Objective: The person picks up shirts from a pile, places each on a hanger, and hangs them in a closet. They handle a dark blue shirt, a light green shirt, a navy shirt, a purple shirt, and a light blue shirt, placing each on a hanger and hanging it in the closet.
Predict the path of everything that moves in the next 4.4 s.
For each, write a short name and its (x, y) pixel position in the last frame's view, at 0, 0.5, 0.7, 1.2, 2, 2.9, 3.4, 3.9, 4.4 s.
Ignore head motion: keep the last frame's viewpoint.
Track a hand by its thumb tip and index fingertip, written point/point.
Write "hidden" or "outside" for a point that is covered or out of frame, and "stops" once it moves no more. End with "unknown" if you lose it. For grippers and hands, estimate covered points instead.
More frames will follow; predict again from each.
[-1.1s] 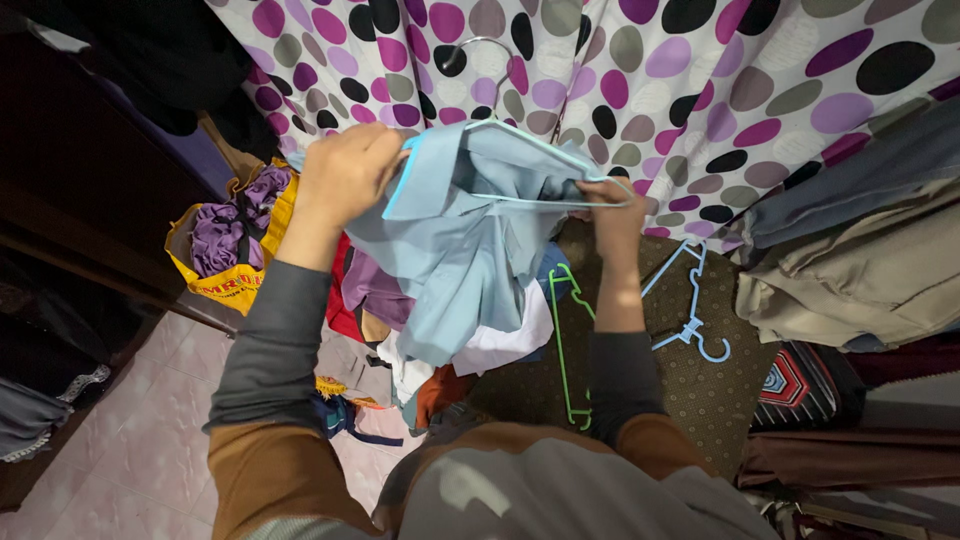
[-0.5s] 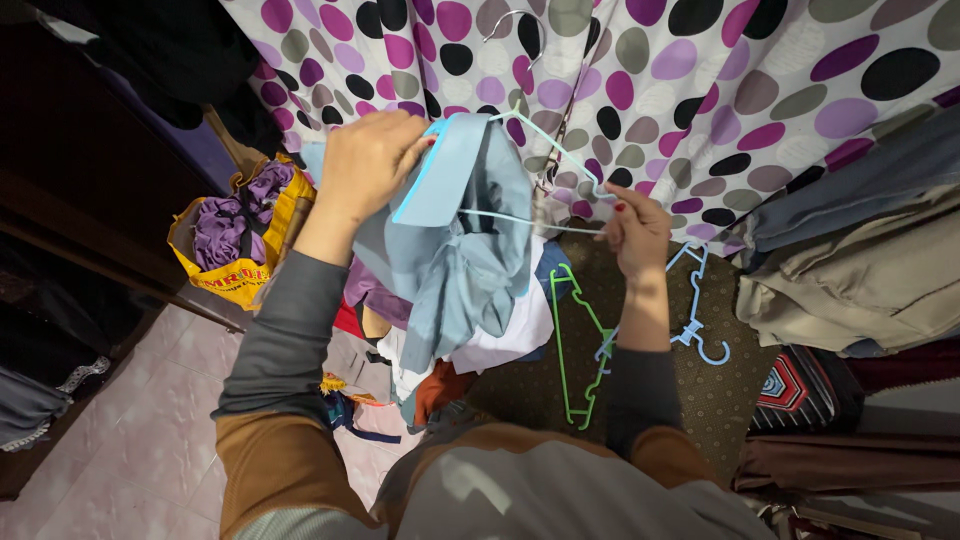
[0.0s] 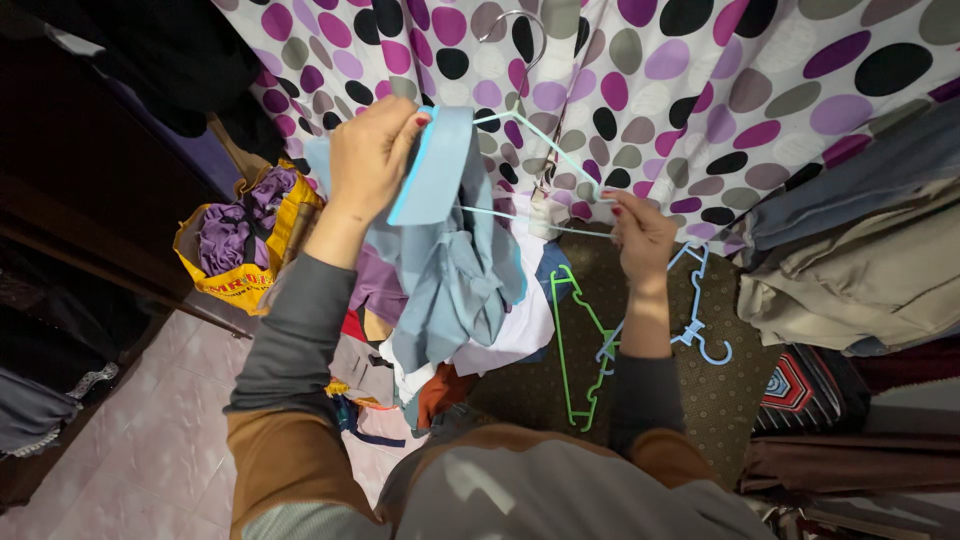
light blue collared shirt: (442, 247) (440, 249) (450, 257) (439, 237) (469, 241) (453, 255) (445, 237) (434, 241) (443, 243)
pale mint hanger with metal hook: (507, 168) (505, 171) (506, 178) (487, 144) (514, 176) (536, 213) (525, 203) (509, 204) (512, 221)
left hand: (424, 117)/(404, 129) (430, 131)/(420, 132) (444, 154)/(432, 149) (412, 107)/(392, 114) (415, 172)/(418, 161) (411, 162)/(407, 175) (348, 150)/(352, 144) (445, 174)/(427, 131) (470, 165)/(456, 149)
right hand: (617, 208)/(611, 197) (613, 212)/(608, 199) (621, 200)/(613, 187) (549, 202)/(534, 195) (606, 198)/(604, 192) (560, 169)/(557, 177) (562, 174)/(556, 178) (537, 167)/(529, 171) (514, 178)/(505, 181)

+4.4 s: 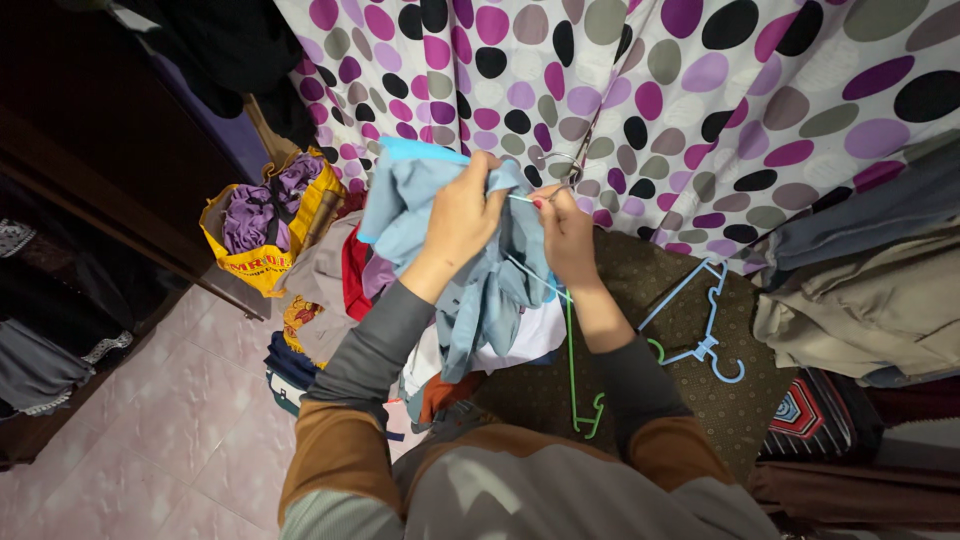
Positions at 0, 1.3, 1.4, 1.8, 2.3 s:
light blue collared shirt: (465, 252) (464, 245) (465, 244) (480, 240) (485, 227)
pale mint hanger with metal hook: (533, 240) (514, 171) (513, 172) (508, 180) (496, 149)
left hand: (502, 182)/(490, 165) (446, 150)/(431, 148) (443, 150)/(426, 147) (437, 167)/(435, 155) (424, 138)/(415, 134)
right hand: (541, 199)/(531, 201) (527, 246)/(530, 230) (546, 241)/(549, 220) (600, 230)/(602, 212) (510, 227)/(502, 211)

